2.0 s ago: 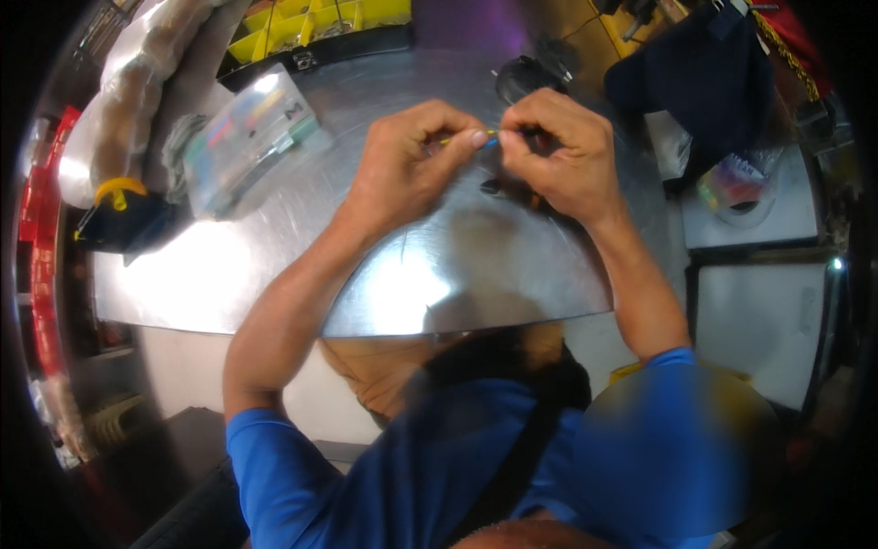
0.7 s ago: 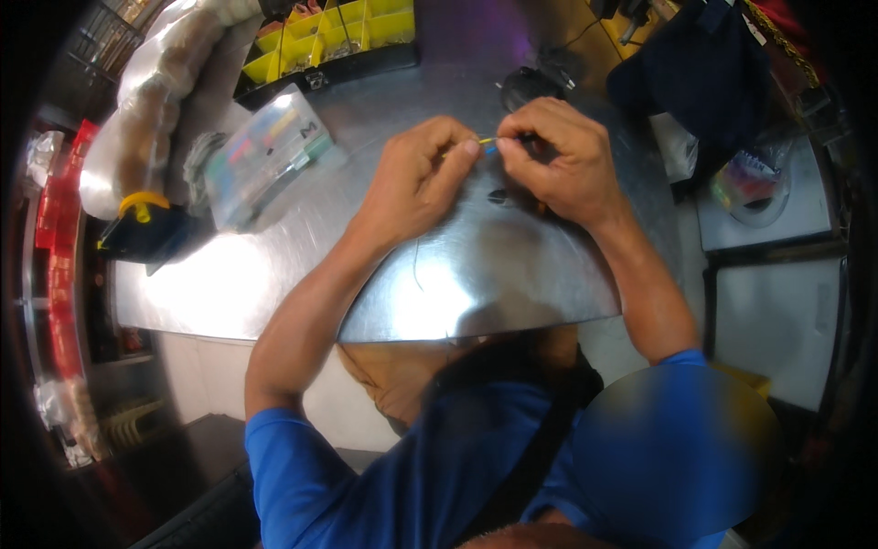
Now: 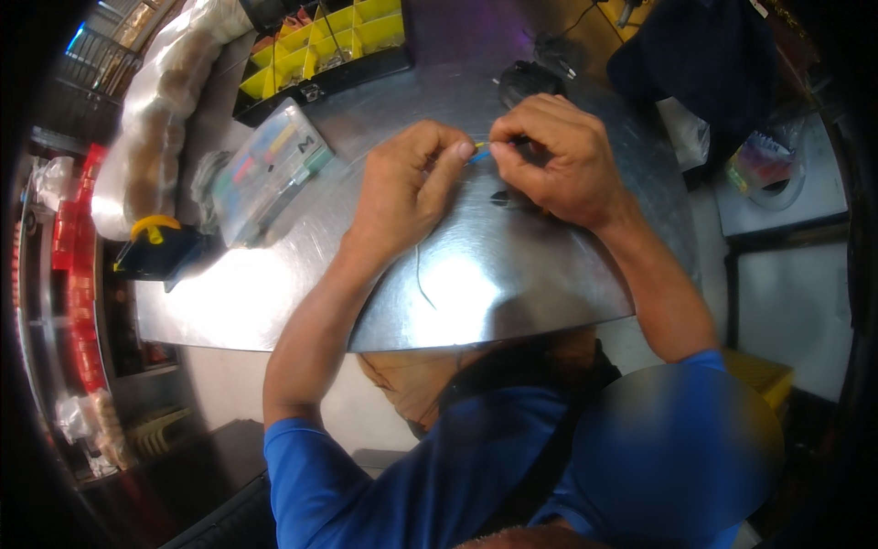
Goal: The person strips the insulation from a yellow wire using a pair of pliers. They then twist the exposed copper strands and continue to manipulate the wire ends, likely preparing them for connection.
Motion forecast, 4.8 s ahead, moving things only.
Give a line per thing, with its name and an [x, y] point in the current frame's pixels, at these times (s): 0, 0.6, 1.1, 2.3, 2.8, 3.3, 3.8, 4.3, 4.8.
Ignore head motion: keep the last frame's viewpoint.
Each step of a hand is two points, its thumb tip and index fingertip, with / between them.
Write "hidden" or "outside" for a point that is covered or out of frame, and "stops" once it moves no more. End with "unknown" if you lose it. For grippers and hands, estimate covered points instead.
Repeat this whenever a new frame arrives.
left hand: [469, 148]/[462, 150] [476, 157]/[466, 148] [478, 153]/[472, 153] [475, 156]/[470, 147] [472, 159]/[468, 151] [476, 164]/[469, 156] stops

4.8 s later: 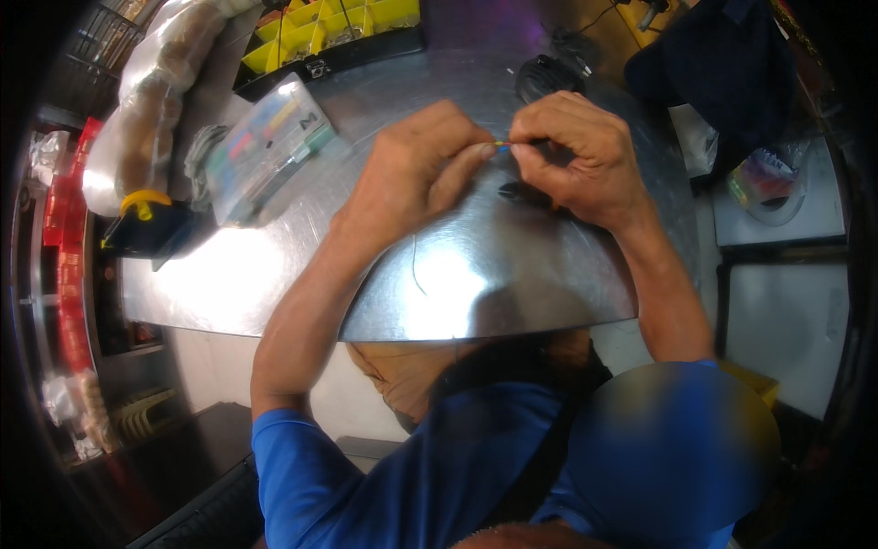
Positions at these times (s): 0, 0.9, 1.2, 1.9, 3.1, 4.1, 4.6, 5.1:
left hand: [488, 155]/[483, 143] [483, 152]/[482, 140] [484, 154]/[483, 143] [469, 158]/[465, 145] [483, 151]/[479, 142] [493, 150]/[487, 145] [487, 151]/[488, 139] [490, 144]/[484, 138]

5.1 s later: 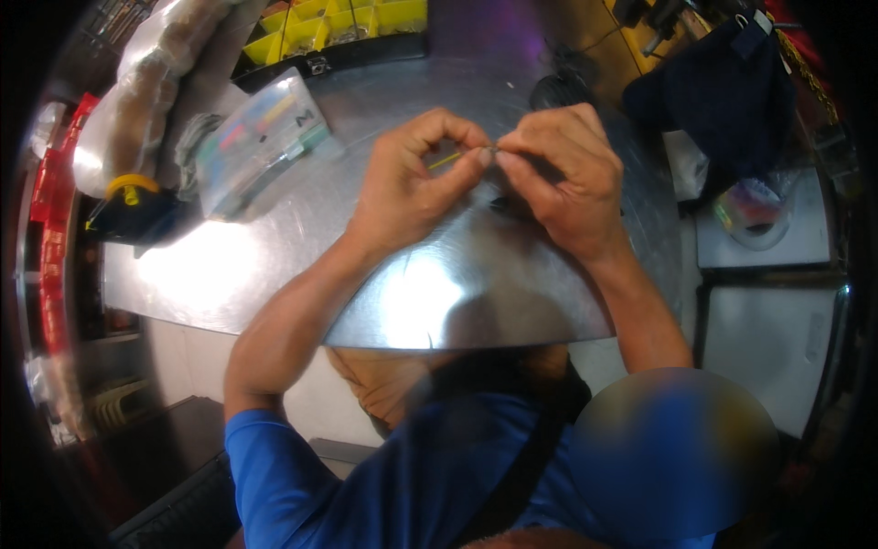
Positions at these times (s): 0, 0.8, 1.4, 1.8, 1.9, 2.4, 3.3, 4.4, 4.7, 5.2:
cable with yellow and blue wire ends: [491, 150] [482, 127] [460, 120] [457, 113] [454, 111] [466, 110] [467, 114] [460, 105] [446, 116] [477, 115]
black and yellow pliers: [525, 215] [525, 215] [559, 212] [592, 158] [572, 147] [554, 152] [551, 153] [551, 193] [523, 198] [523, 198]
left hand: [487, 157]/[482, 150] [471, 136]/[467, 125] [454, 110]/[451, 113] [458, 105]/[464, 100] [457, 105]/[465, 98] [469, 107]/[475, 105] [474, 113]/[478, 108] [460, 103]/[464, 100] [464, 116]/[460, 107] [470, 125]/[464, 111]
right hand: [504, 156]/[507, 146] [499, 163]/[519, 147] [573, 239]/[587, 223] [578, 184]/[611, 194] [566, 174]/[603, 184] [550, 177]/[584, 181] [549, 181]/[578, 187] [551, 223]/[573, 209] [509, 144]/[522, 125] [489, 121]/[488, 117]

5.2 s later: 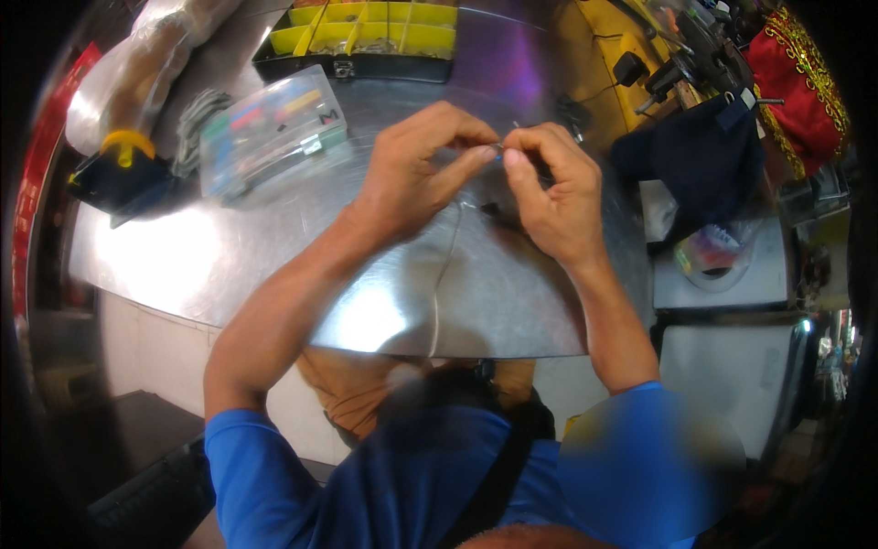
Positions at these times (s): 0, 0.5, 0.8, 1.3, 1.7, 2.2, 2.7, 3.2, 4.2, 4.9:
cable with yellow and blue wire ends: [497, 147] [495, 172] [496, 160] [491, 165] [490, 158] [490, 163] [491, 165] [493, 169] [493, 173] [494, 165]
left hand: [489, 154]/[486, 141] [480, 168]/[483, 156] [481, 161]/[474, 149] [477, 160]/[469, 163] [471, 158]/[463, 151] [476, 159]/[472, 154] [480, 165]/[476, 157] [479, 166]/[477, 160] [483, 171]/[476, 162] [482, 162]/[470, 158]
right hand: [507, 154]/[506, 150] [504, 170]/[507, 167] [510, 164]/[512, 160] [512, 167]/[513, 166] [513, 164]/[515, 161] [505, 167]/[508, 166] [503, 168]/[506, 165] [511, 175]/[510, 168] [507, 178]/[508, 173] [513, 173]/[514, 170]

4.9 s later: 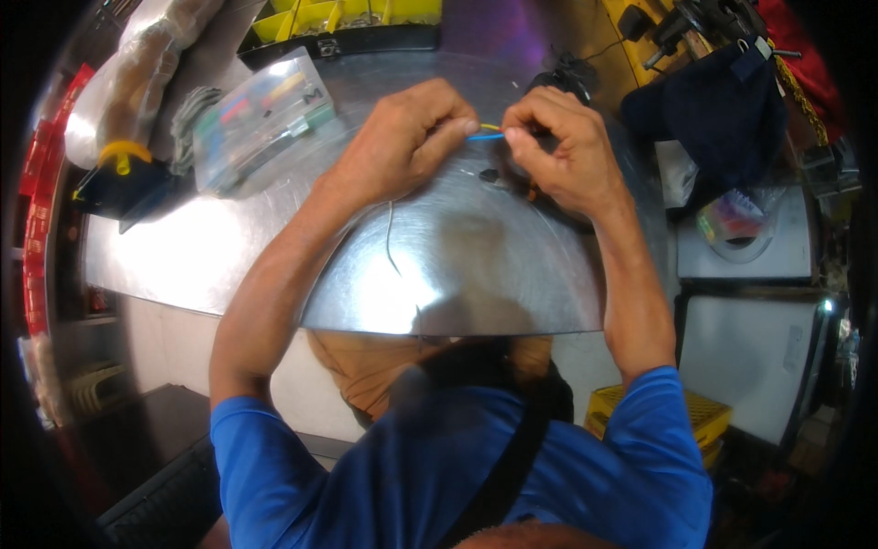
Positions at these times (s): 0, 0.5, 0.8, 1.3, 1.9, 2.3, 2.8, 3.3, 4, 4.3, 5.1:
left hand: [475, 126]/[463, 123] [469, 133]/[461, 124] [470, 134]/[460, 127] [472, 131]/[466, 125] [459, 133]/[451, 126] [468, 142]/[462, 132] [477, 144]/[472, 135] [467, 133]/[464, 124] [471, 134]/[468, 124] [474, 146]/[467, 129] [460, 131]/[460, 121]
right hand: [511, 135]/[512, 133] [506, 135]/[509, 133] [505, 135]/[508, 133] [506, 136]/[510, 132] [505, 133]/[511, 123] [490, 141]/[496, 137] [491, 136]/[499, 137] [505, 136]/[503, 125] [497, 135]/[501, 132] [502, 137]/[502, 132] [507, 140]/[504, 130]

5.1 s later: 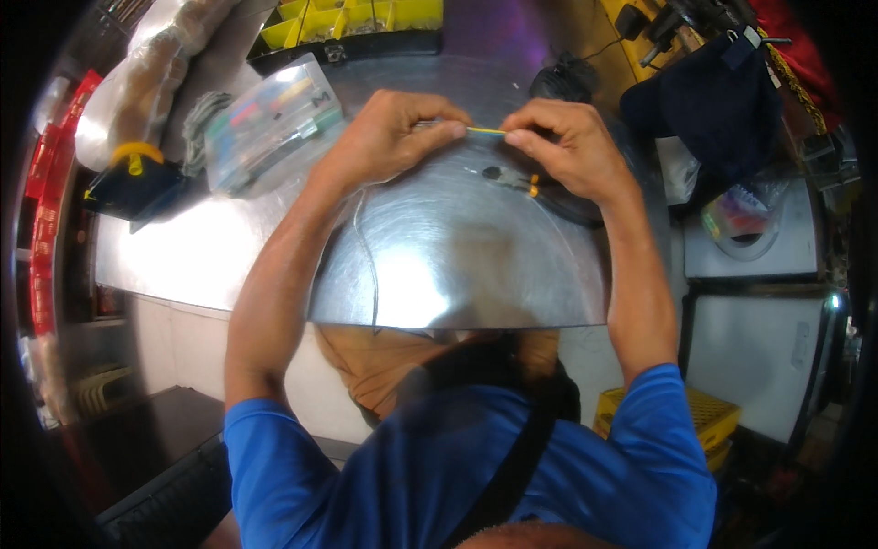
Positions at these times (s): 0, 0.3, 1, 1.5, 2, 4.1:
cable with yellow and blue wire ends: [484, 130] [479, 123] [489, 112] [497, 108] [505, 117] [509, 126]
left hand: [462, 131]/[462, 122] [451, 125]/[449, 116] [438, 122]/[433, 121] [408, 136]/[404, 126] [464, 162]/[466, 100] [481, 136]/[476, 123]
right hand: [507, 139]/[504, 130] [509, 129]/[507, 121] [514, 116]/[516, 114] [524, 117]/[523, 106] [529, 120]/[517, 78] [538, 130]/[536, 117]

